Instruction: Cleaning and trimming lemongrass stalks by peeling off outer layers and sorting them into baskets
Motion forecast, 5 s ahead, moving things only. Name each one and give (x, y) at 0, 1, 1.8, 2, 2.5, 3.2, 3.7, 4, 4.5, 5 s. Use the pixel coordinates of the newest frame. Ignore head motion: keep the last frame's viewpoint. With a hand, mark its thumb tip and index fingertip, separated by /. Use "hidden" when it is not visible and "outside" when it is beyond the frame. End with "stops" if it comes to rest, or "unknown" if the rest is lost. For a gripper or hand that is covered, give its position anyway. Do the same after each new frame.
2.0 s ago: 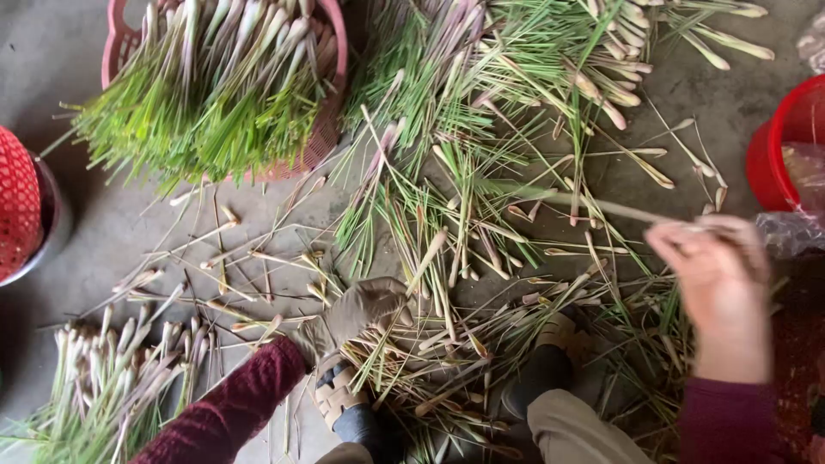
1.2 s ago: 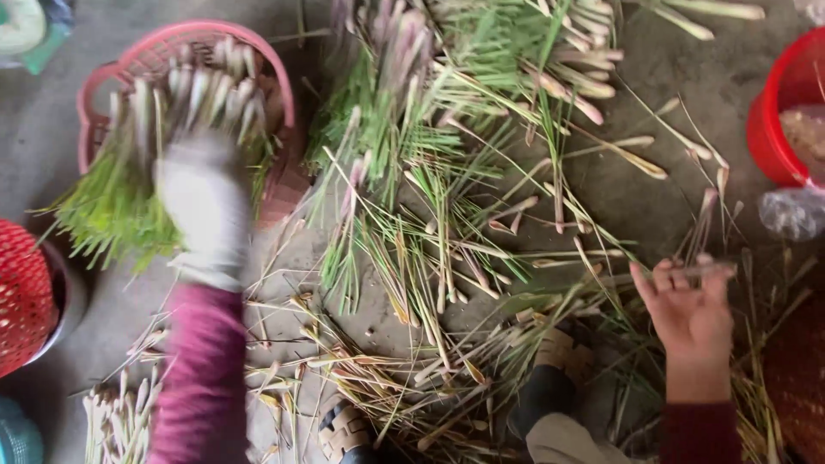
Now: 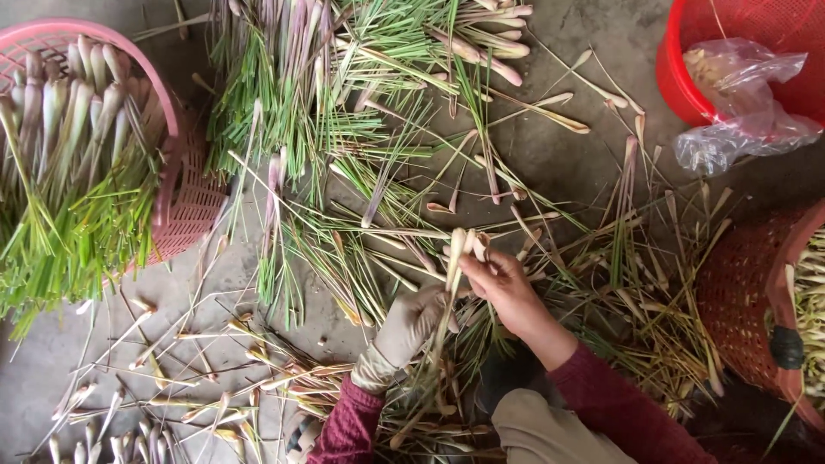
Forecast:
bunch of lemongrass stalks: (474, 264) (515, 250) (518, 249) (516, 247) (490, 245) (526, 295) (585, 228) (599, 224) (522, 246) (537, 237)
left hand: (450, 299)/(457, 313) (406, 243)/(401, 241) (389, 241)/(396, 241) (404, 241)/(402, 236) (474, 298)/(482, 296) (405, 274)/(413, 261) (423, 272)/(420, 267) (461, 269)/(459, 254) (420, 241)/(413, 252) (386, 214)/(379, 210)
right hand: (458, 264)/(460, 279) (495, 252)/(491, 236) (497, 258)/(508, 248) (489, 250)/(500, 248) (475, 243)/(466, 232) (478, 288)/(483, 276) (553, 220)/(562, 192) (574, 234)/(580, 209) (515, 228)/(518, 226) (507, 233)/(516, 227)

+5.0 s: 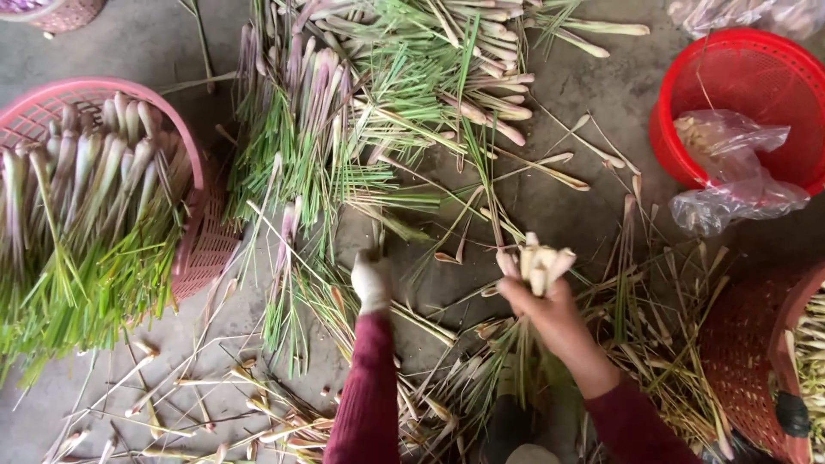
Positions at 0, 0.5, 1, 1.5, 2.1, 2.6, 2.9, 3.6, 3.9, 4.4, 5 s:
bunch of lemongrass stalks: (531, 290) (500, 302) (446, 342) (507, 309) hidden hidden hidden hidden hidden hidden outside
thick purple lemongrass stalk: (285, 247) (285, 247) (285, 247) (289, 250) outside outside outside (313, 457) outside outside outside
left hand: (386, 259)/(379, 255) (433, 308)/(442, 303) (428, 312)/(425, 322) (308, 263)/(306, 266) (224, 441)/(225, 417) outside outside outside (72, 387)/(64, 379) outside/(253, 416) (372, 339)/(384, 321)
right hand: (502, 285)/(511, 279) (455, 273)/(459, 262) (444, 311)/(446, 282) (509, 283)/(504, 273) (301, 394)/(300, 339) outside/(301, 461) (317, 428)/(334, 415) (285, 461)/(324, 411) (336, 413)/(342, 353) (298, 456)/(313, 416) (446, 361)/(491, 268)

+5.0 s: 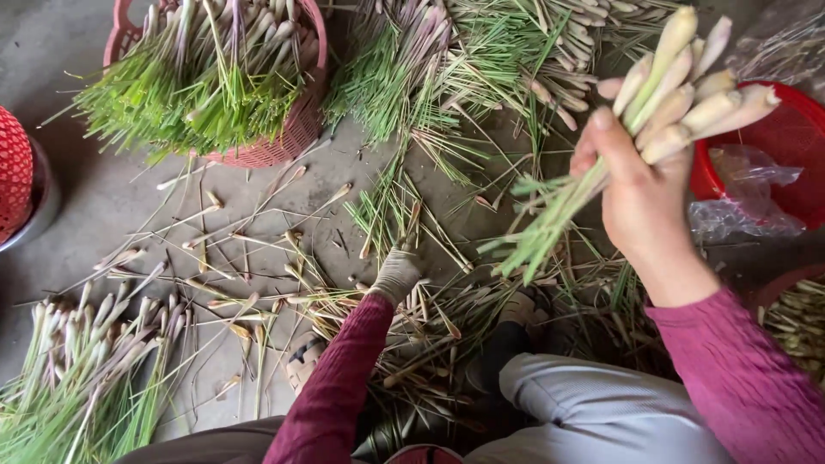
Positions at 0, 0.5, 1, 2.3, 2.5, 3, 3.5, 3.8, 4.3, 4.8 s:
bunch of lemongrass stalks: (619, 148) (611, 190) (478, 311) (34, 379) (94, 365) (103, 364) (103, 364) (103, 364) hidden hidden
bunch of thin lemongrass stalks: hidden hidden hidden hidden hidden hidden (425, 262) (466, 267) (485, 258) (492, 251)
left hand: (413, 261)/(427, 251) (394, 244)/(383, 238) (407, 224)/(408, 224) (125, 380)/(90, 336) (138, 376)/(126, 384) (383, 285)/(386, 250) (423, 275)/(432, 271) (451, 272)/(469, 272) (487, 278)/(480, 266) (459, 272)/(452, 285)
right hand: (589, 125)/(654, 44) (551, 149)/(554, 137) (447, 199)/(454, 187) (664, 129)/(646, 112) (651, 167)/(642, 132) (547, 324)/(529, 283) (496, 252)/(486, 232) (494, 239)/(491, 236) (495, 252)/(492, 252) (489, 267)/(488, 269)

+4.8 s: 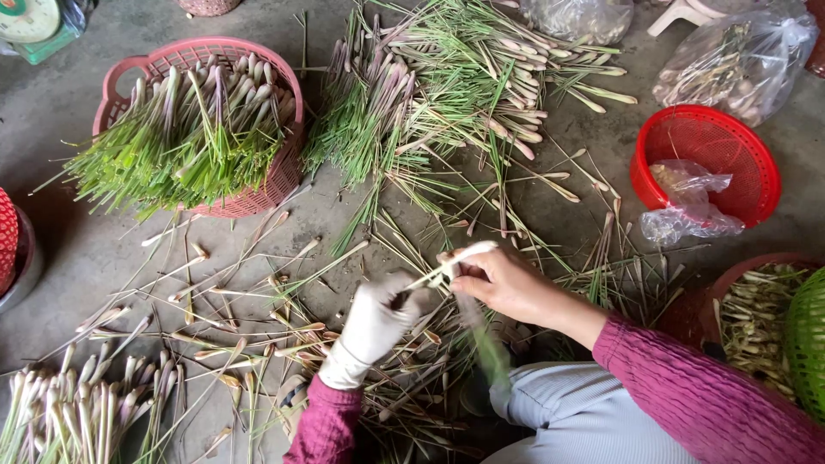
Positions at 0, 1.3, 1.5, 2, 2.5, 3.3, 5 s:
bunch of thin lemongrass stalks: (454, 271) (467, 214) (519, 203) (500, 249) (501, 256) (474, 264) (498, 254)
left hand: (427, 293)/(422, 305) (436, 253)/(454, 261) (420, 273)/(439, 261) (409, 276)/(423, 269) (421, 282)/(426, 278) (460, 285)/(457, 273) (463, 304)/(462, 299)
right hand: (452, 285)/(452, 287) (461, 187)/(445, 184) (509, 180)/(486, 181) (487, 244)/(480, 240) (487, 251)/(481, 251) (467, 261)/(464, 267) (486, 252)/(481, 245)

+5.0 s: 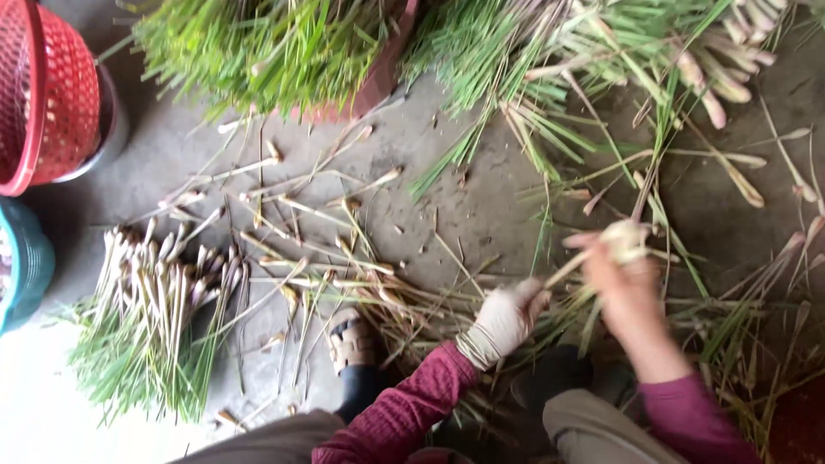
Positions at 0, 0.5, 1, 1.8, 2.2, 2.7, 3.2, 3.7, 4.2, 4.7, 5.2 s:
bunch of thin lemongrass stalks: (612, 258) (811, 352) outside (787, 344) outside outside outside outside outside (774, 282) outside
clump of dry lemongrass peelings: (432, 316) (405, 296) (422, 272) (387, 252) stops
left hand: (541, 300)/(541, 294) (432, 311)/(449, 276) (504, 247)/(508, 245) (588, 291)/(589, 288) (606, 328)/(610, 324) (615, 329)/(624, 325) (542, 299)/(537, 266) (659, 233)/(677, 232) (655, 253)/(664, 257) (701, 290)/(723, 285) (597, 209)/(633, 215)

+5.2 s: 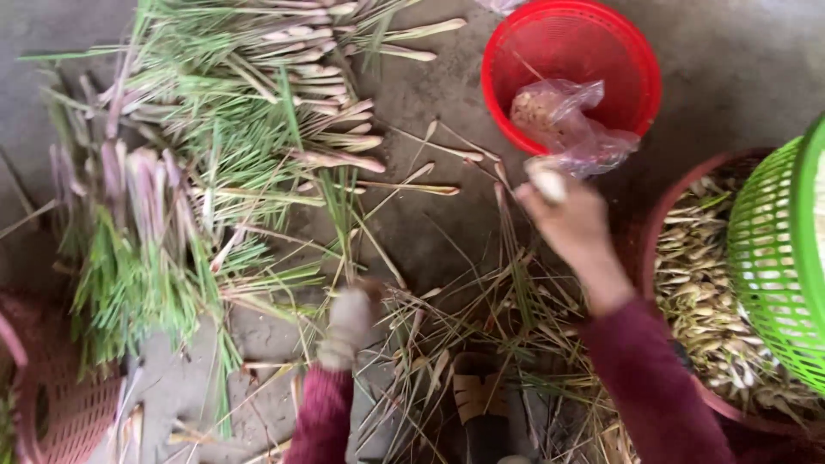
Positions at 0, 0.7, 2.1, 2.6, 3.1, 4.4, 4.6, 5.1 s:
bunch of thin lemongrass stalks: (552, 200) (479, 244) outside outside outside stops
clump of dry lemongrass peelings: outside outside outside outside outside outside (275, 453) outside
left hand: (356, 298)/(388, 277) (368, 343)/(369, 339) outside outside outside outside outside outside
right hand: (529, 201)/(540, 177) (456, 228)/(458, 223) outside (340, 239)/(315, 218) unknown

